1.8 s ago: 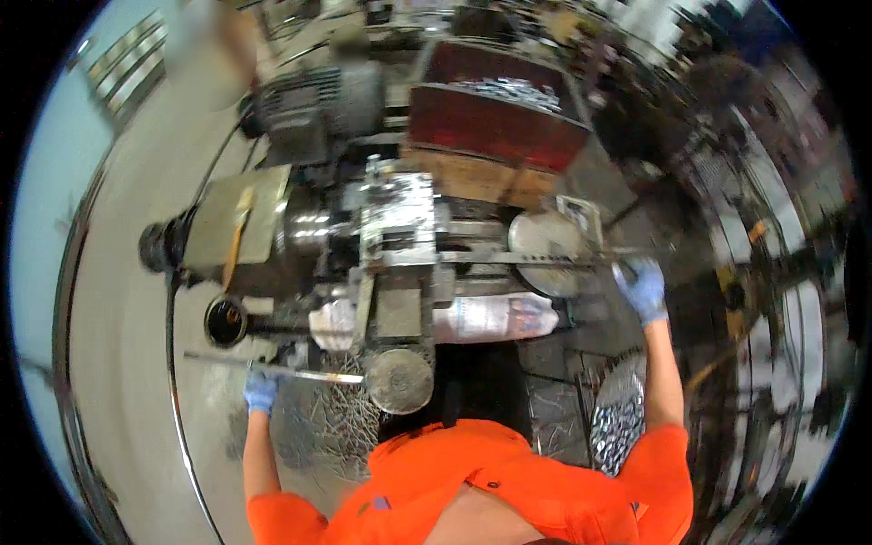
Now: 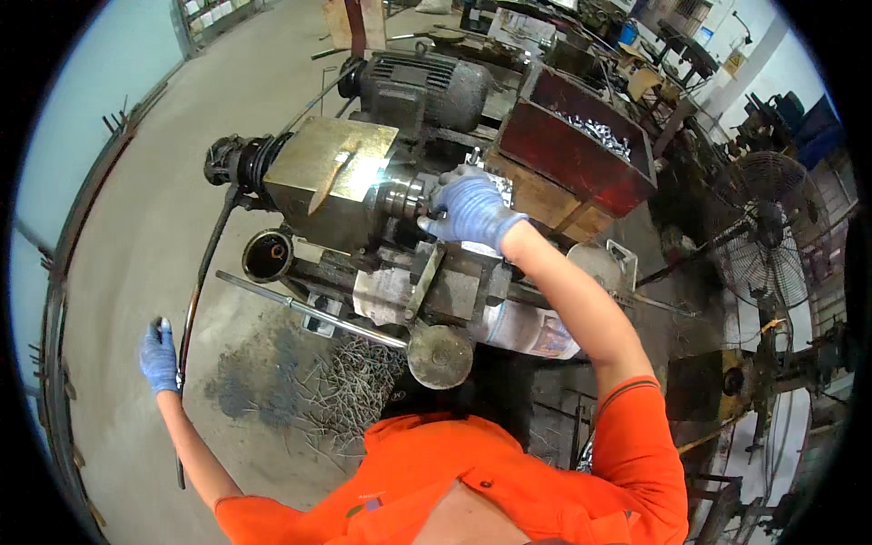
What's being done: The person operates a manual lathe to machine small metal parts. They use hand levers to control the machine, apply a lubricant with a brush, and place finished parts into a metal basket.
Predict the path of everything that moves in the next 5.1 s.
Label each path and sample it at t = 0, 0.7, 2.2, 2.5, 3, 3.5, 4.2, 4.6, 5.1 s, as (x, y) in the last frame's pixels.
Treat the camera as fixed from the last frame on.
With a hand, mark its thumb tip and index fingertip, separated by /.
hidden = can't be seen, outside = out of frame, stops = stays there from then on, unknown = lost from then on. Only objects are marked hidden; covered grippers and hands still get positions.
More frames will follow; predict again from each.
long dark collet lever: (193, 307) (225, 268) (227, 222) (223, 231) (223, 238) (225, 242) hidden hidden hidden
small metal part: hidden hidden hidden hidden hidden hidden (616, 413) (516, 324) (486, 318)
left hand: (163, 320)/(159, 317) (231, 308)/(227, 313) (221, 288)/(220, 290) (218, 285)/(219, 290) (220, 287)/(221, 295) (224, 286)/(225, 295) (258, 277)/(248, 266) (459, 305)/(455, 307) (448, 303)/(473, 305)
right hand: (427, 227)/(444, 211) (421, 207)/(444, 202) (637, 436)/(636, 448) (622, 436)/(628, 446) (622, 432)/(628, 440) (614, 429)/(623, 432) (611, 411)/(612, 422) (491, 354)/(496, 343) (462, 364)/(477, 338)

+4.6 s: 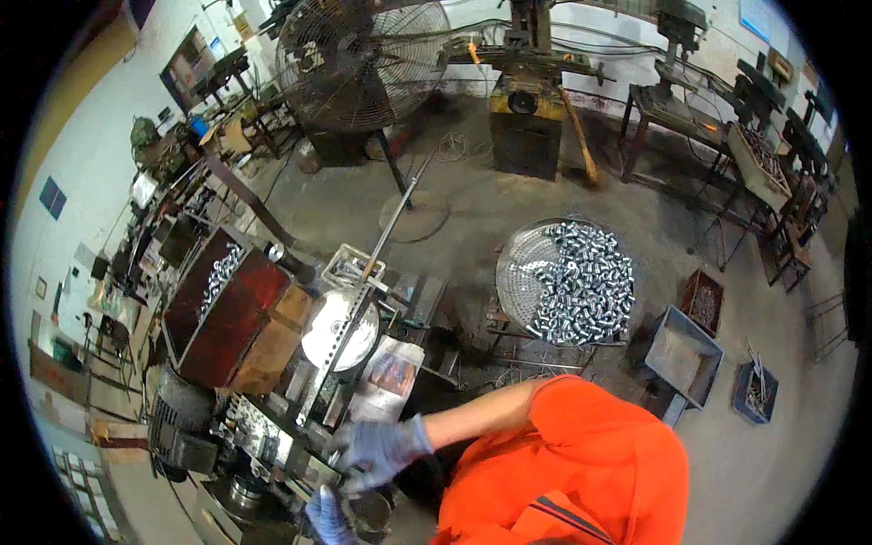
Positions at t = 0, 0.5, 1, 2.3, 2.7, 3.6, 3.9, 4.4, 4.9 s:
small metal part: (332, 459) (332, 472) (332, 476) (252, 480) (255, 476) hidden hidden (247, 480) (247, 480)
small metal part: hidden hidden hidden hidden hidden hidden hidden (375, 429) (394, 429)
left hand: (323, 484)/(334, 477) (328, 482)/(337, 459) (322, 485)/(333, 461) outside outside outside outside (243, 533)/(228, 533) (205, 529)/(210, 535)
right hand: (361, 479)/(358, 465) (362, 505)/(344, 487) (361, 503)/(347, 488) (272, 485)/(266, 465) (270, 482)/(268, 466) (272, 485)/(269, 458) (269, 491)/(267, 467) (375, 446)/(371, 435) (395, 446)/(390, 436)

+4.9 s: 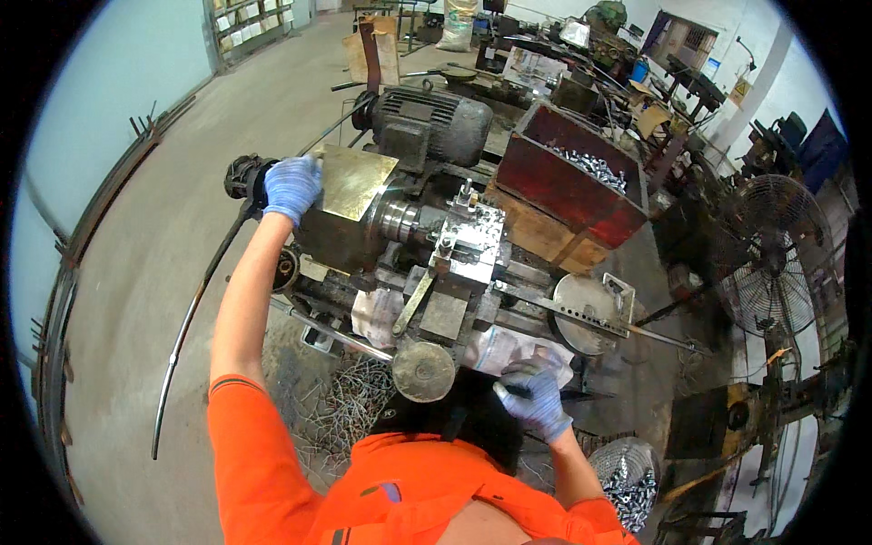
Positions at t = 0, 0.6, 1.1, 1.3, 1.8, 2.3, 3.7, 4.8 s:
wooden-handled brush: (312, 158) (424, 238) (337, 189) (335, 182) (339, 191) stops
steel feed lever with large disc: (662, 338) (662, 338) (662, 338) (662, 338) (655, 337) (653, 391) (642, 402) (642, 388)
small metal part: (516, 388) (528, 398) (556, 384) (591, 370) hidden hidden hidden hidden
left hand: (321, 161)/(311, 165) (423, 250)/(418, 244) (338, 202)/(331, 192) (324, 213)/(314, 192) (280, 340)/(277, 345) (313, 341)/(308, 337) (275, 282)/(270, 293) (277, 278)/(271, 292)
right hand: (498, 391)/(506, 384) (511, 397)/(519, 392) (542, 382)/(547, 377) (582, 367)/(587, 363) (653, 353)/(669, 335) (644, 394)/(657, 392) (643, 469)/(650, 473) (643, 453)/(653, 455)

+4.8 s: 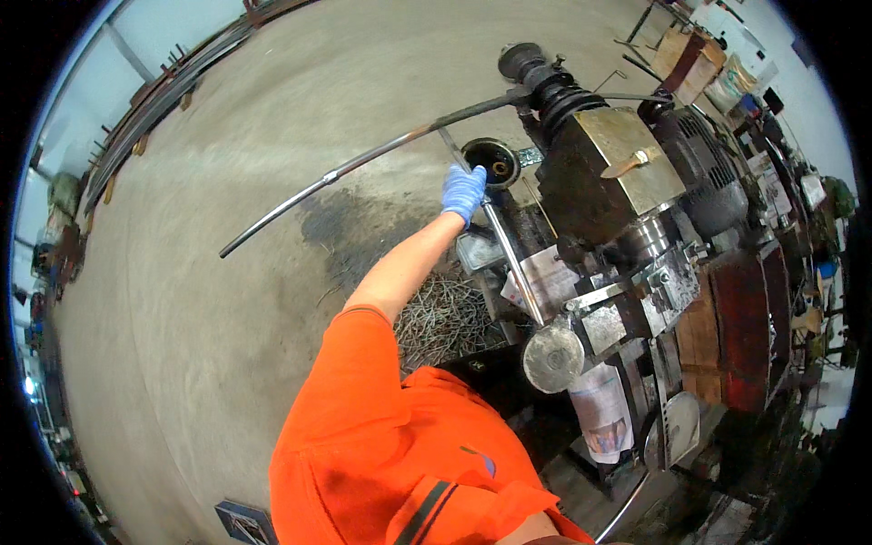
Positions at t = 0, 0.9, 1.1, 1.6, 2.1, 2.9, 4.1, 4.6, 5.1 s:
steel lever with round hub: (496, 229) (497, 236) (496, 233) (498, 234) (500, 233) (500, 236) (503, 234) (503, 237) (512, 245)
steel feed lever with large disc: (624, 508) (595, 527) (599, 525) (598, 524) (598, 524) (598, 522) (597, 523) (625, 510) (679, 491)
left hand: (481, 168)/(463, 173) (463, 165)/(458, 171) stops
right hand: outside outside outside outside outside outside outside (600, 523)/(608, 530) (659, 473)/(677, 484)

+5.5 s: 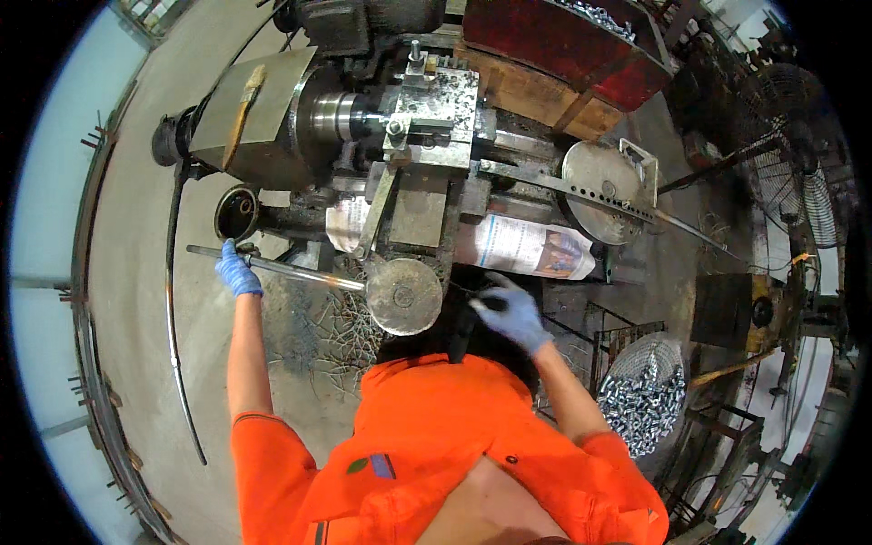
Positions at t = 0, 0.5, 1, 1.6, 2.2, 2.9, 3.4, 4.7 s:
long dark collet lever: (169, 300) (169, 300) (169, 300) (169, 300) (169, 300) (184, 274) (190, 274) (182, 313)
steel feed lever with large disc: (698, 234) (698, 234) (698, 234) (698, 234) (698, 234) (698, 234) (698, 234) (704, 215)
small metal part: (492, 302) (450, 321) (403, 340) (551, 332) (660, 221) hidden hidden (357, 120)
left hand: (228, 239)/(236, 243) (235, 233)/(241, 242) (227, 249)/(241, 250) (302, 278)/(291, 278) (288, 276)/(281, 273) (203, 315)/(203, 332) (218, 313)/(206, 318) (248, 154)/(238, 133)
right hand: (479, 305)/(487, 293) (435, 302)/(447, 286) (405, 353)/(400, 328) (537, 330)/(544, 325) (643, 213)/(650, 205) (349, 144)/(377, 121) (354, 125)/(387, 109) (669, 184)/(678, 201)

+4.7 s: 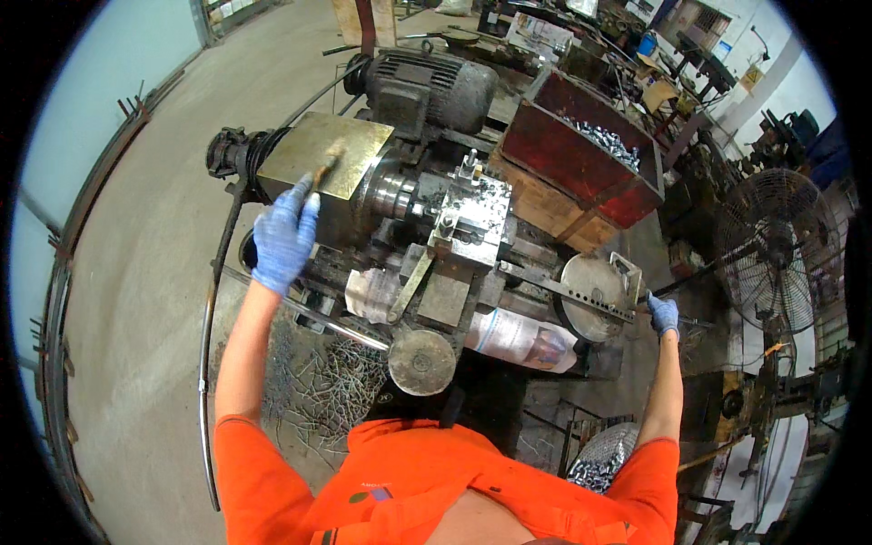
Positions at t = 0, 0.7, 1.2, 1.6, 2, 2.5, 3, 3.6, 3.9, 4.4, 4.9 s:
wooden-handled brush: (323, 169) (405, 241) (420, 215) (362, 190) (329, 157) (332, 159) (332, 159) (332, 159) hidden hidden hidden
small metal part: hidden (642, 322) (646, 335) (648, 343) (650, 362) (663, 438) hidden hidden hidden hidden hidden
small metal part: hidden hidden hidden hidden hidden hidden hidden (607, 434) (624, 423) (478, 320) hidden
left hand: (318, 202)/(312, 180) (401, 250)/(402, 238) (409, 232)/(409, 219) (348, 212)/(350, 192) (313, 193)/(304, 167) (321, 275)/(311, 283) (315, 272)/(304, 277) (326, 275)/(309, 279) (330, 263)/(317, 261) (477, 324)/(466, 296) (533, 352)/(523, 330)
right hand: (649, 291)/(656, 306) (642, 319)/(644, 327) (643, 332)/(642, 338) (646, 342)/(645, 348) (649, 359)/(644, 371) (656, 433)/(649, 442) (605, 450)/(612, 455) (602, 439)/(609, 444) (619, 417)/(618, 426) (443, 370)/(463, 345) (483, 372)/(505, 357)

